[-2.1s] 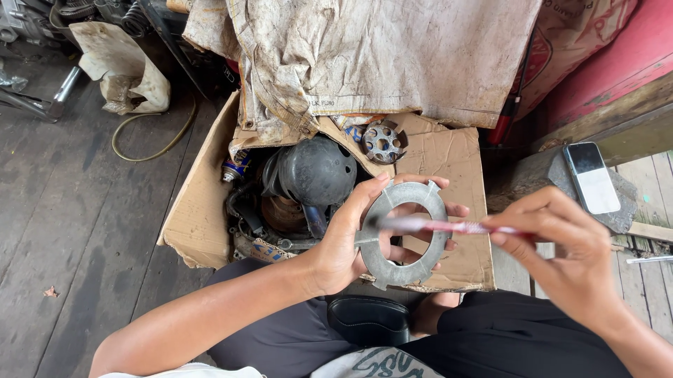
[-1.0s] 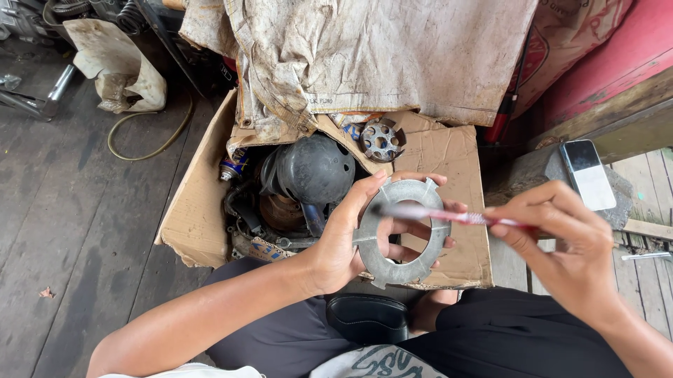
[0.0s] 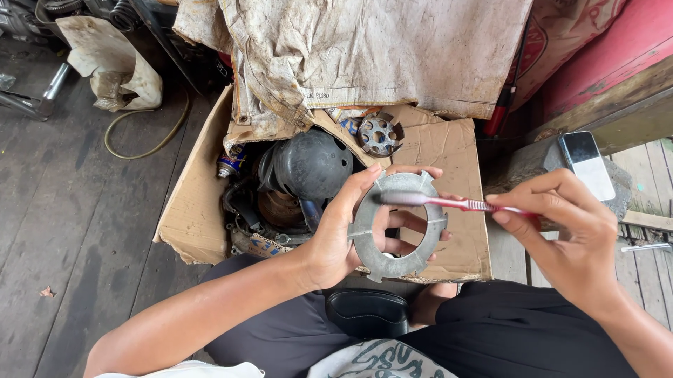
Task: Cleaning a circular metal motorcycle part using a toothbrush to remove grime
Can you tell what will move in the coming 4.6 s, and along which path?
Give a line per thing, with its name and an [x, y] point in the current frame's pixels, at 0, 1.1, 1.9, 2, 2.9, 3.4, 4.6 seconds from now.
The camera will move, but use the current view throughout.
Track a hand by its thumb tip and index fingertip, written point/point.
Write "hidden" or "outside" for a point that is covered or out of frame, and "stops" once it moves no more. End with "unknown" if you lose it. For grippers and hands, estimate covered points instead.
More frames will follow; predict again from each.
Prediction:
red toothbrush with dark bristles: [459, 204] [461, 209] [438, 239] [458, 211] [454, 221] [438, 231] [464, 201]
right hand: [498, 207]/[495, 199] [499, 216]/[497, 204] [484, 235]/[477, 224] [496, 217]/[496, 203] [491, 226]/[489, 212] [479, 236]/[475, 219] [500, 205]/[500, 196]

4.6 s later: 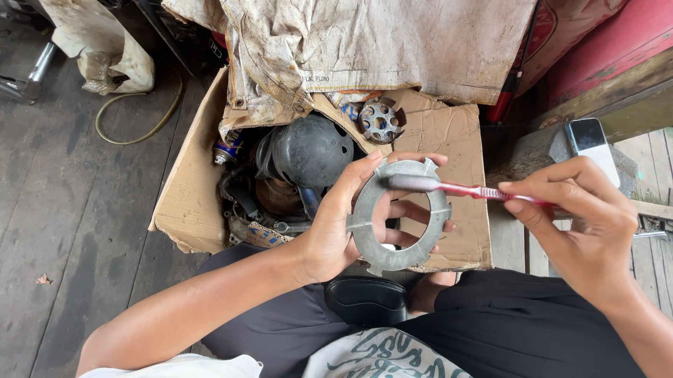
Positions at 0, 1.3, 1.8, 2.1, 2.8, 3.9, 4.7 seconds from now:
circular metal ring plate with tabs: [399, 215] [402, 216] [401, 217] [402, 216] [399, 213] [190, 351] outside
red toothbrush with dark bristles: [471, 191] [440, 227] [466, 195] [447, 216] [439, 228] [325, 299] outside
left hand: [381, 153]/[444, 163] [383, 153]/[447, 165] [384, 155]/[445, 166] [383, 154]/[447, 165] [379, 152]/[445, 160] [101, 373]/[193, 269] outside
right hand: [509, 196]/[510, 185] [484, 227]/[479, 215] [504, 200]/[503, 189] [491, 219]/[489, 204] [477, 227]/[470, 214] [364, 279]/[345, 268] outside

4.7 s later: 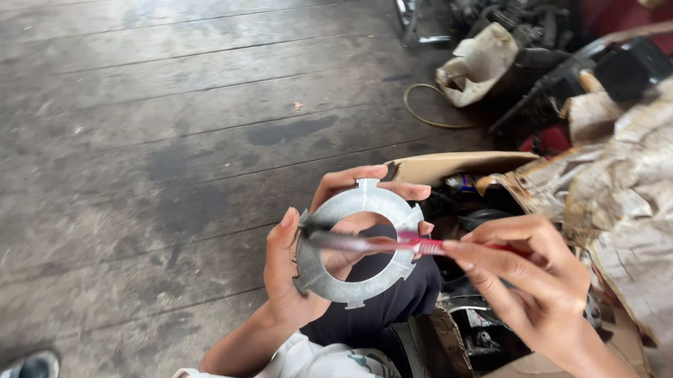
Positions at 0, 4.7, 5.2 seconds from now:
circular metal ring plate with tabs: [359, 245] outside outside
red toothbrush with dark bristles: [410, 245] [380, 296] [585, 322]
left hand: [289, 209]/[381, 177] outside/[231, 307] [499, 318]/[602, 300]
right hand: [469, 264]/[453, 245] [426, 325]/[407, 303] outside/[649, 353]

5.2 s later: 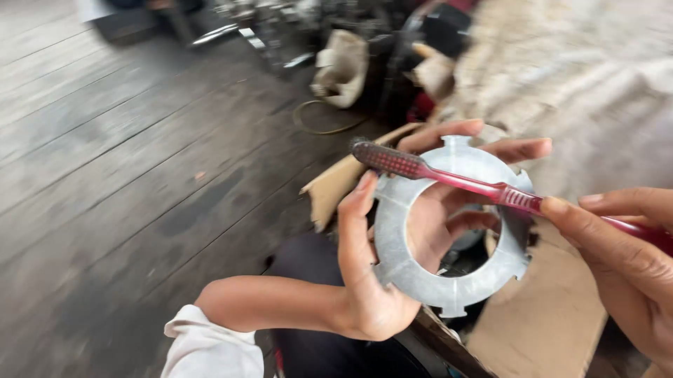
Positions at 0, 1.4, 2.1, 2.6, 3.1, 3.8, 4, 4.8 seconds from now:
circular metal ring plate with tabs: [452, 227] [573, 256] [605, 260] [574, 274] [591, 265] [586, 269] stops
red toothbrush with dark bristles: [505, 195] [575, 306] [560, 346] [600, 354] [554, 358] [569, 334] [613, 349] [585, 324]
left hand: [371, 171]/[481, 138] [598, 215]/[634, 272] [640, 211]/outside [601, 235]/[661, 288] [617, 227]/outside [615, 231]/outside [626, 225]/[661, 292] [624, 227]/[663, 287]
right hand: [580, 240]/[559, 207] [616, 345]/[618, 339] outside/[602, 359] outside outside [613, 377]/[618, 356] outside [630, 370]/[636, 351]

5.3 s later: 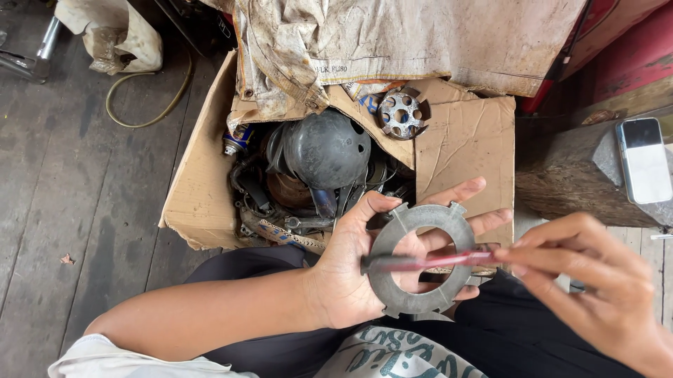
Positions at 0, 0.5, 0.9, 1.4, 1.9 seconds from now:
red toothbrush with dark bristles: [463, 259] [484, 229] [483, 231] [456, 259] [483, 223]
right hand: [512, 268]/[504, 252] [530, 237]/[521, 225] [526, 244]/[522, 227] [501, 266]/[487, 250] [521, 243]/[509, 225]

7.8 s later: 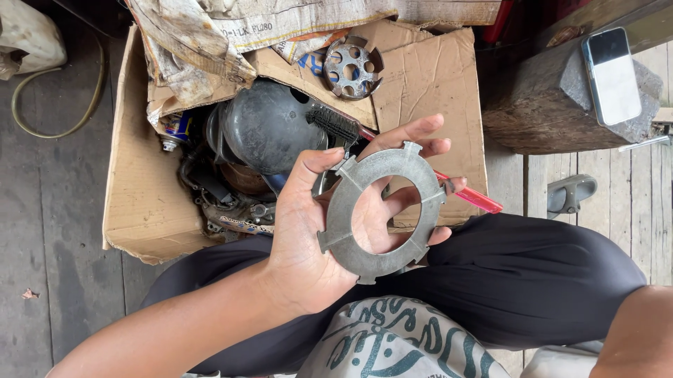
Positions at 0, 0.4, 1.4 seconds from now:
circular metal ring plate with tabs: [384, 213] [381, 214] [354, 225]
red toothbrush with dark bristles: [405, 160] [404, 159] [510, 83]
left hand: [346, 151]/[430, 125] [341, 151]/[430, 122] [303, 159]/[409, 120]

